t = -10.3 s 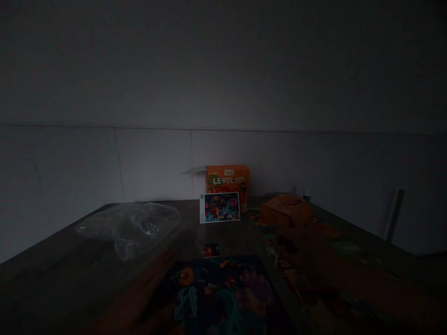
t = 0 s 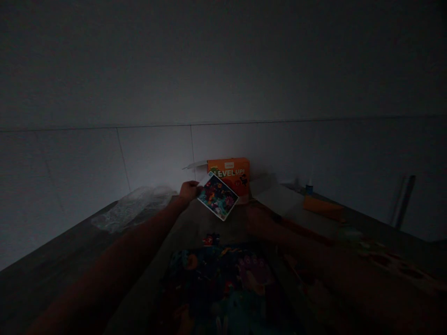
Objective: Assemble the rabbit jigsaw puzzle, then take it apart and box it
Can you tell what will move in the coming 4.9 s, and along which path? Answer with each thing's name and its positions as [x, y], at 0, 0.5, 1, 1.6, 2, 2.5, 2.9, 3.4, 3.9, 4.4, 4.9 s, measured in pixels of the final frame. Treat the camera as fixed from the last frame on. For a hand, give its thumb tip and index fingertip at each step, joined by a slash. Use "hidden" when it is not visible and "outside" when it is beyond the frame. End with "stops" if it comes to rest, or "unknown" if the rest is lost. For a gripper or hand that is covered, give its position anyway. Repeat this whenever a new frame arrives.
puzzle reference picture card: [217, 196] [212, 182] [224, 200] stops
teal leaf puzzle piece: [177, 260] [177, 260] [177, 260] [174, 265] [172, 269] [171, 264] [163, 265] [161, 264] [164, 251] [163, 258] [168, 260]
left hand: [201, 180]/[200, 179] [196, 186]/[195, 186] [207, 220]/[207, 216] [163, 313]/[180, 268] [161, 282]/[170, 260] [166, 273]/[169, 270] [153, 271]/[170, 259] [150, 265]/[162, 258] [159, 255]/[168, 244] [154, 259]/[161, 251] [160, 262]/[161, 253]

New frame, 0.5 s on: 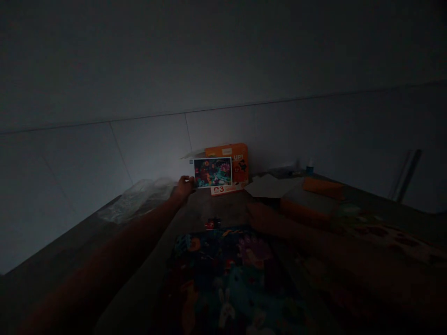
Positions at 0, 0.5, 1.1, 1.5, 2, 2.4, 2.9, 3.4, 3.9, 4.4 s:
puzzle reference picture card: [211, 172] [224, 188] stops
teal leaf puzzle piece: [182, 246] [182, 246] [179, 251] [177, 254] [175, 250] [168, 251] [167, 251] [169, 239] [169, 245] [173, 247]
left hand: [195, 177]/[194, 177] [208, 208]/[208, 205] [170, 292]/[183, 253] [167, 266]/[174, 247] [171, 258]/[174, 255] [158, 257]/[175, 246] [156, 252]/[168, 246] [164, 243]/[172, 233] [160, 247]/[166, 239] [165, 249]/[166, 241]
right hand: [248, 215]/[246, 216] [232, 234]/[234, 231] [229, 243]/[225, 244] [222, 264]/[217, 265] [222, 260]/[217, 263] stops

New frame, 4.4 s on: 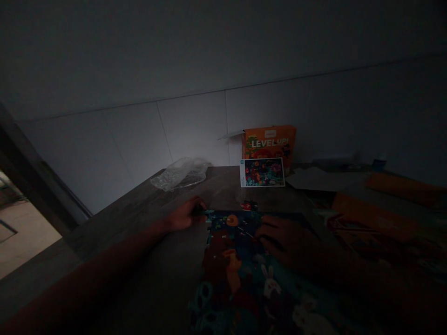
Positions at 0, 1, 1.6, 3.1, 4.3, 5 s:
teal leaf puzzle piece: [211, 218] [184, 292] [176, 297] [180, 306] stops
left hand: [206, 218]/[206, 212] [191, 267]/[193, 267] [170, 329]/[188, 295] [198, 238]/[194, 246] [203, 225]/[208, 215] [199, 235]/[208, 224]

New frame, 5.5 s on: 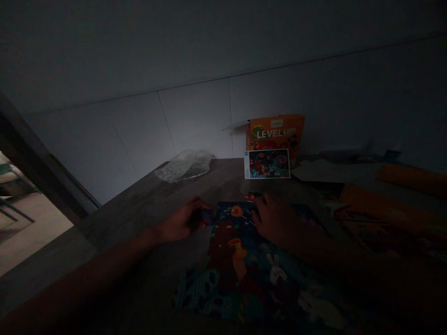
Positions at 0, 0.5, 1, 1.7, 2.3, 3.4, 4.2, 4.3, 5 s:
dark blue puzzle piece: [206, 217] [202, 230] [201, 232] [201, 228] [206, 222] [206, 218] [210, 218] stops
left hand: [203, 224]/[210, 214] [206, 227]/[206, 225] [208, 230]/[209, 226] [202, 237]/[207, 225] [201, 226]/[203, 216] [203, 233]/[219, 227] [202, 219]/[216, 207] [204, 218]/[216, 206] [220, 235]/[225, 234]
right hand: [255, 210]/[254, 203] [253, 211]/[253, 205] [253, 212]/[257, 211] [253, 212]/[255, 209] [253, 212]/[255, 208] [253, 213]/[254, 208] [241, 230]/[241, 222] [240, 234]/[235, 222] [241, 217]/[239, 213]

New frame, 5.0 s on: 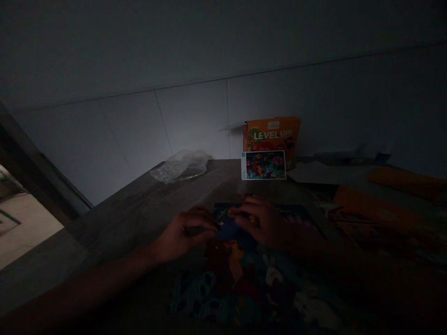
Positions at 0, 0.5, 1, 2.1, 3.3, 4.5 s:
red-patterned dark puzzle piece: [249, 199] [249, 199] [252, 191] [199, 235] [195, 239] hidden
left hand: [216, 237]/[222, 236] [204, 222]/[216, 220] [203, 215]/[207, 209] [199, 228]/[205, 225] [200, 244]/[205, 240] [220, 263]/[232, 249]
right hand: [238, 219]/[236, 215] [252, 203]/[249, 200] [251, 191]/[254, 197] [231, 239]/[227, 235] [252, 269]/[234, 240] [265, 323]/[244, 284]

